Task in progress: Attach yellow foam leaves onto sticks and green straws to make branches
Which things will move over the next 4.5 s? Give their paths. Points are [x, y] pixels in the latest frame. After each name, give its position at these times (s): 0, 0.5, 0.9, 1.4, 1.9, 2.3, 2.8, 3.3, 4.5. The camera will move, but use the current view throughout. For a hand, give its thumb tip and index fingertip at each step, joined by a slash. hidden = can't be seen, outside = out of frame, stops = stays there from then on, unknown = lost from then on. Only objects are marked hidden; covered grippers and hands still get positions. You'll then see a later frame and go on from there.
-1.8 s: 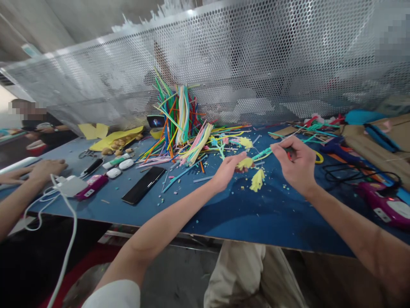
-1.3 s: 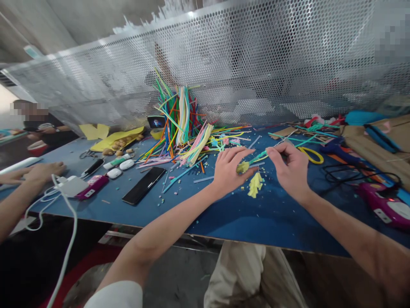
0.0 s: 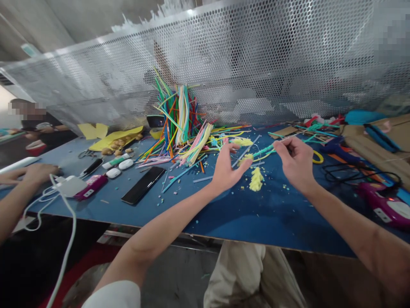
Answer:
green-stemmed branch with yellow leaves: [260, 153] [256, 157] [253, 152] [252, 152] [252, 153] [255, 154] [253, 154] [257, 163] [255, 158]
left hand: [251, 161]/[241, 148] [250, 163]/[251, 159] [246, 159]/[247, 155] [240, 159]/[247, 155] [245, 159]/[244, 158] [250, 157]/[251, 165] [248, 159]/[248, 157] [256, 167]/[255, 173] [251, 164]/[250, 158]
right hand: [275, 144]/[279, 151] [266, 151]/[266, 157] [266, 151]/[262, 151] [266, 151]/[265, 152] [265, 153]/[264, 154] [265, 154]/[265, 155] [263, 151]/[262, 151] [266, 158]/[266, 158] [263, 153]/[264, 158]

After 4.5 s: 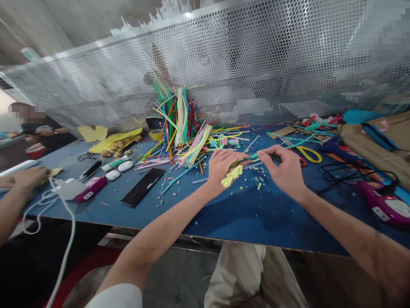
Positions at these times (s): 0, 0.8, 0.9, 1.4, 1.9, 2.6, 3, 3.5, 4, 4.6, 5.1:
green-stemmed branch with yellow leaves: [252, 158] [255, 157] [256, 155] [258, 151] [255, 156] [253, 156] [254, 157] [254, 159] [268, 155] [257, 165] [256, 166]
left hand: [249, 164]/[248, 158] [250, 160]/[253, 161] [253, 165]/[245, 147] [239, 156]/[229, 148] [249, 164]/[250, 152] [249, 161]/[248, 159] [250, 162]/[250, 165] [251, 163]/[249, 168] [224, 141]/[237, 144] [244, 165]/[252, 159] [240, 166]/[247, 161]
right hand: [260, 154]/[262, 158] [266, 151]/[267, 154] [268, 148]/[270, 153] [272, 144]/[273, 154] [265, 149]/[268, 160] [264, 153]/[261, 158] [265, 154]/[262, 156] [263, 154]/[261, 155] [276, 143]/[273, 147] [258, 167]/[251, 164] [256, 168]/[249, 165]

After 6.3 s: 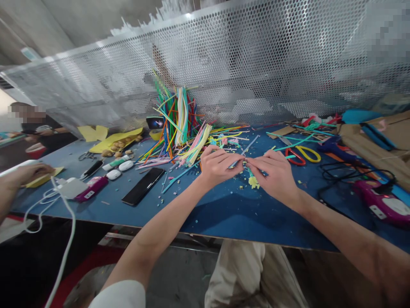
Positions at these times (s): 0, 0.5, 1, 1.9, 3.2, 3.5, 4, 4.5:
right hand: [251, 166]/[246, 161] [251, 167]/[244, 161] [252, 168]/[243, 162] [253, 167]/[245, 163] [254, 169]/[245, 162] [253, 169]/[245, 162] [260, 162]/[249, 158] [258, 167]/[249, 164]

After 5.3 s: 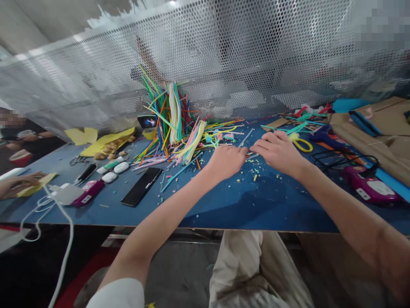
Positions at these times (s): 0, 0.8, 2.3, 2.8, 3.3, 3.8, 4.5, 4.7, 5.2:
green-stemmed branch with yellow leaves: [250, 151] [249, 133] [243, 138] [246, 138] [253, 154] [251, 155] [248, 150] [247, 144] [250, 150]
left hand: [249, 155]/[244, 154] [235, 148]/[238, 152] [237, 146]/[238, 150] [232, 150]/[232, 144] [236, 157]/[244, 152] [240, 157]/[245, 155] [242, 150]/[238, 158] [236, 149]/[232, 148] [237, 157]/[235, 152]
right hand: [260, 149]/[251, 151] [262, 141]/[262, 131] [264, 136]/[269, 128] [274, 149]/[258, 142] [269, 154]/[258, 151] [255, 157]/[253, 157] [261, 152]/[251, 145] [270, 138]/[268, 117] [258, 155]/[255, 139]

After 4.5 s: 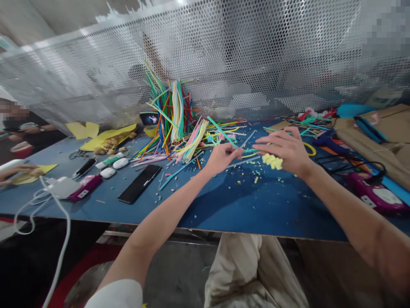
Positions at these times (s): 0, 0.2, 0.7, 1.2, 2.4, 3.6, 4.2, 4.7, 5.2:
green-stemmed branch with yellow leaves: [250, 151] [250, 145] [252, 151] [254, 152] [261, 142] [252, 152] [255, 156] [252, 152] [253, 151]
left hand: [244, 151]/[240, 159] [238, 150]/[234, 148] [239, 158]/[237, 153] [241, 161]/[236, 157] [245, 162]/[232, 133] [243, 152]/[242, 158] [237, 156]/[242, 155] [239, 157]/[245, 152] [241, 152]/[240, 153]
right hand: [264, 154]/[254, 146] [274, 140]/[272, 118] [261, 156]/[258, 141] [260, 159]/[256, 142] [267, 144]/[264, 147] [260, 152]/[260, 151] [269, 150]/[261, 159] [258, 154]/[256, 153] [263, 153]/[256, 150]

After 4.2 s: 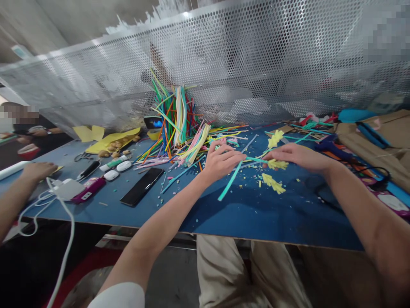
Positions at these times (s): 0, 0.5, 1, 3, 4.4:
right hand: [271, 154]/[263, 163] [260, 158]/[259, 157] [266, 158]/[258, 155] [265, 158]/[263, 158] [265, 154]/[266, 157]

